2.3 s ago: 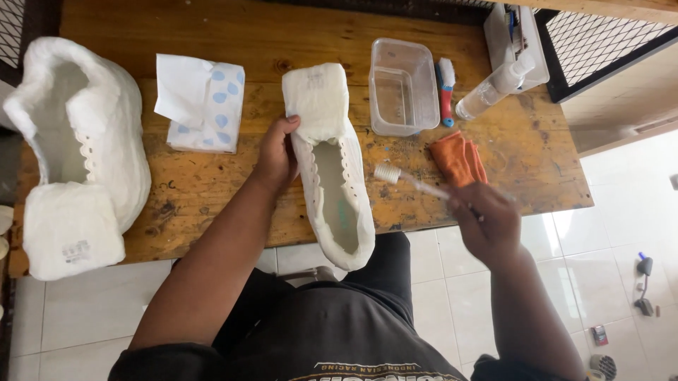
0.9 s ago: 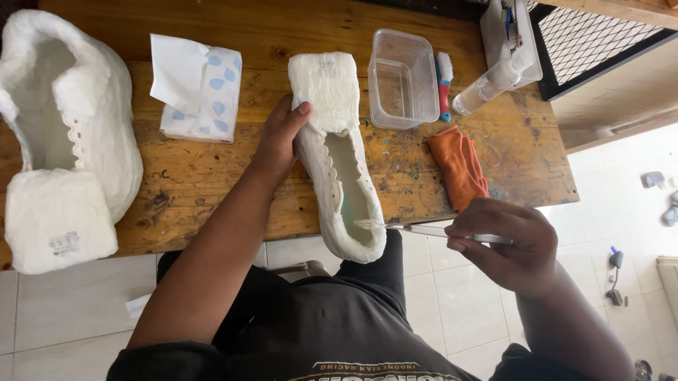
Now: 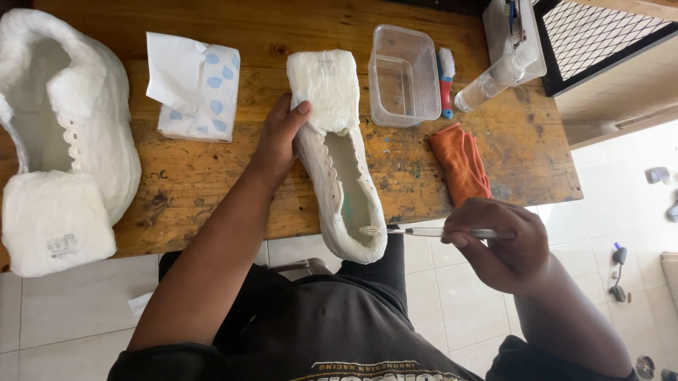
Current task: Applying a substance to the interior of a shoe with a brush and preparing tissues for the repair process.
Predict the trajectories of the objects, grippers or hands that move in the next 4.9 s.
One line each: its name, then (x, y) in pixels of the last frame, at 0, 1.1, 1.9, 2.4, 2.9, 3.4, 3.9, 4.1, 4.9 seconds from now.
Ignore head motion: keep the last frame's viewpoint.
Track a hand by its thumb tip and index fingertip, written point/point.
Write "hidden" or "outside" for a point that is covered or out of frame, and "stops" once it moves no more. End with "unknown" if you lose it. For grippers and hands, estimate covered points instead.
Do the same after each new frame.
white tissue-covered sneaker: (336, 158) (336, 158) (335, 157) (334, 157) (333, 156) (332, 157) (324, 160) (323, 161) (305, 165)
clear-handled toothbrush: (432, 232) (420, 242) (434, 217) (432, 215) (424, 211) (419, 208) (380, 218) (378, 221) (382, 248)
left hand: (309, 100)/(313, 103) (307, 98)/(312, 102) (308, 100)/(313, 100) (309, 99)/(315, 86) (306, 100)/(316, 81) (301, 106)/(314, 84) (293, 111)/(305, 88) (289, 110)/(304, 90) (263, 116)/(274, 103)
right hand: (451, 229)/(441, 229) (426, 252)/(420, 247) (473, 210)/(460, 213) (474, 208)/(458, 209) (466, 204)/(451, 204) (449, 213)/(446, 213) (399, 225)/(384, 227) (395, 228)/(380, 232) (396, 251)/(377, 264)

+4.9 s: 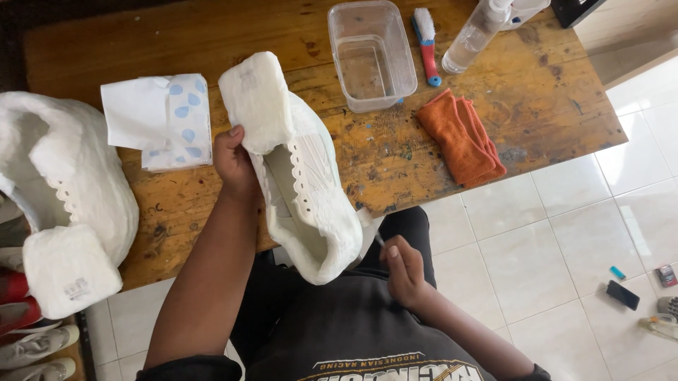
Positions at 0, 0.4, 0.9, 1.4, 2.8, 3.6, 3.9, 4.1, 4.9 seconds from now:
clear-handled toothbrush: (381, 242) (376, 233) (367, 226) (381, 222) (391, 226) (393, 215) (386, 220) (383, 214) (407, 79)
left hand: (243, 132)/(251, 117) (221, 143)/(228, 133) (220, 144)/(227, 141) (238, 135)/(246, 130) (258, 121)/(272, 102) stops
right hand: (396, 244)/(379, 259) (391, 238)/(376, 252) (384, 233)/(371, 245) (398, 229)/(383, 237) (403, 228)/(408, 224) (405, 218)/(401, 224) (397, 221)/(395, 228) (395, 217)/(395, 224) (413, 93)/(409, 83)

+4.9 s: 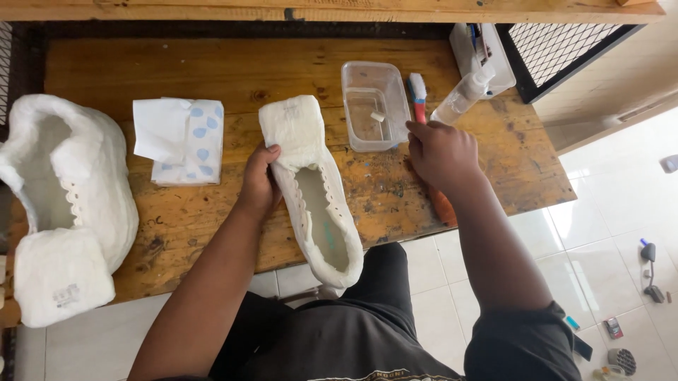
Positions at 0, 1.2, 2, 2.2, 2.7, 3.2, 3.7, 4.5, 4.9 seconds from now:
clear-handled toothbrush: (409, 126) (377, 252) (386, 262) (402, 255) (411, 250) (406, 253) (399, 250) (432, 207) (414, 132)
left hand: (278, 149)/(288, 131) (278, 150)/(290, 139) (281, 148)/(293, 136) (282, 146)/(294, 133) (282, 146)/(290, 142) stops
right hand: (414, 138)/(410, 130) (394, 263)/(386, 250) (402, 269)/(392, 260) (429, 265)/(415, 256) (433, 255)/(432, 256) (429, 256)/(429, 256) (425, 245)/(419, 244) (488, 195)/(477, 200) (430, 130)/(430, 130)

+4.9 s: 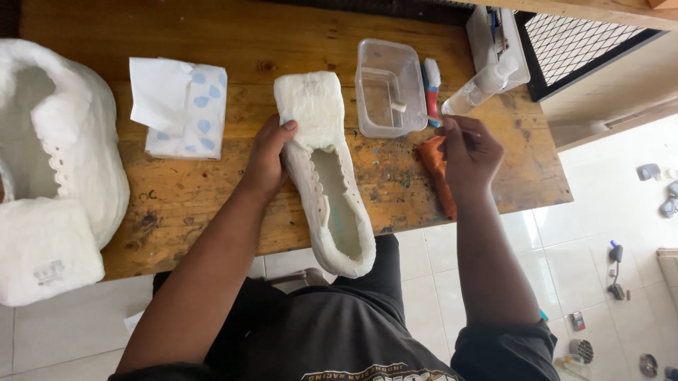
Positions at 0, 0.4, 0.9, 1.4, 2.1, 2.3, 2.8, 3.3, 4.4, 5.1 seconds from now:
clear-handled toothbrush: (432, 121) (419, 117) (422, 118) (436, 223) (426, 252) (423, 246) (428, 237) (428, 238) (413, 253) (427, 258)
right hand: (450, 120)/(450, 119) (424, 113)/(425, 109) (454, 116)/(443, 122) (493, 211)/(470, 216) (472, 242)/(450, 251) (469, 235)/(448, 243) (470, 227)/(450, 233) (474, 229)/(449, 236) (436, 257)/(427, 252) (470, 251)/(457, 255)

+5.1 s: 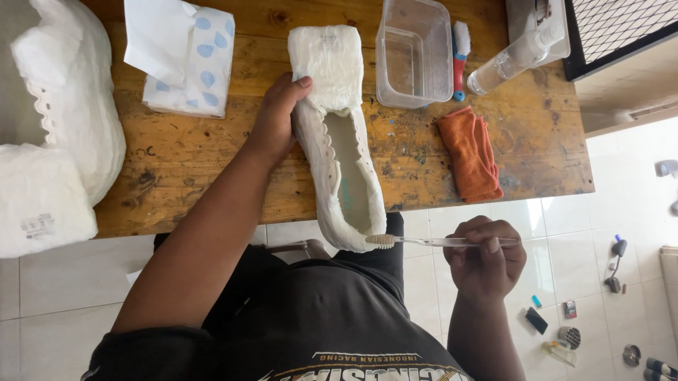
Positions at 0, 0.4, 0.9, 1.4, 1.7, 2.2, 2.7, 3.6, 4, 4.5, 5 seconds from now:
clear-handled toothbrush: (440, 242) (429, 245) (429, 231) (428, 227) (425, 226) (442, 220) (438, 222) (441, 212) (409, 228) (429, 205) (436, 188)
left hand: (306, 81)/(312, 86) (312, 78)/(313, 83) (312, 78)/(313, 84) (313, 76)/(314, 82) (311, 78)/(314, 83) (313, 78)/(317, 81) (318, 76)/(326, 77) (309, 81)/(322, 68) (302, 86)/(315, 73) (301, 86)/(316, 74) (310, 79)/(326, 74)
right hand: (487, 238)/(472, 242) (479, 240)/(460, 244) (476, 226)/(459, 229) (475, 217)/(457, 221) (468, 214)/(452, 219) (490, 213)/(473, 214) (482, 215)/(463, 217) (480, 216)/(464, 212) (422, 238)/(422, 232) (442, 225)/(430, 218) (452, 207)/(436, 212)

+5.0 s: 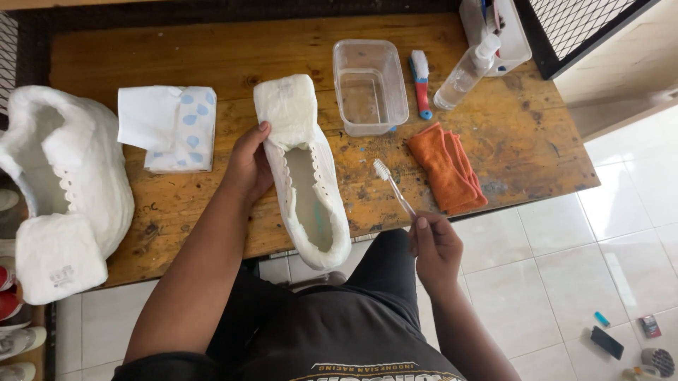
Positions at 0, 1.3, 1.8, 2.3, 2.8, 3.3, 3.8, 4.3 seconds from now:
white tissue-covered sneaker: (303, 173) (311, 173) (310, 175) (311, 174) (308, 172) (295, 174) (286, 181) (276, 177)
clear-handled toothbrush: (403, 201) (376, 107) stops
left hand: (269, 125)/(287, 117) (269, 119)/(283, 123) (265, 125)/(275, 124) (262, 124)/(273, 119) (259, 145)/(245, 138) (279, 189)/(264, 190) (263, 171)/(254, 175) (245, 156)/(239, 161)
right hand: (423, 217)/(410, 224) (371, 179)/(355, 179) (324, 186)/(341, 143) (318, 201)/(338, 137) (318, 187)/(338, 139) (311, 176)/(335, 140) (306, 176)/(327, 152) (318, 180)/(333, 158)

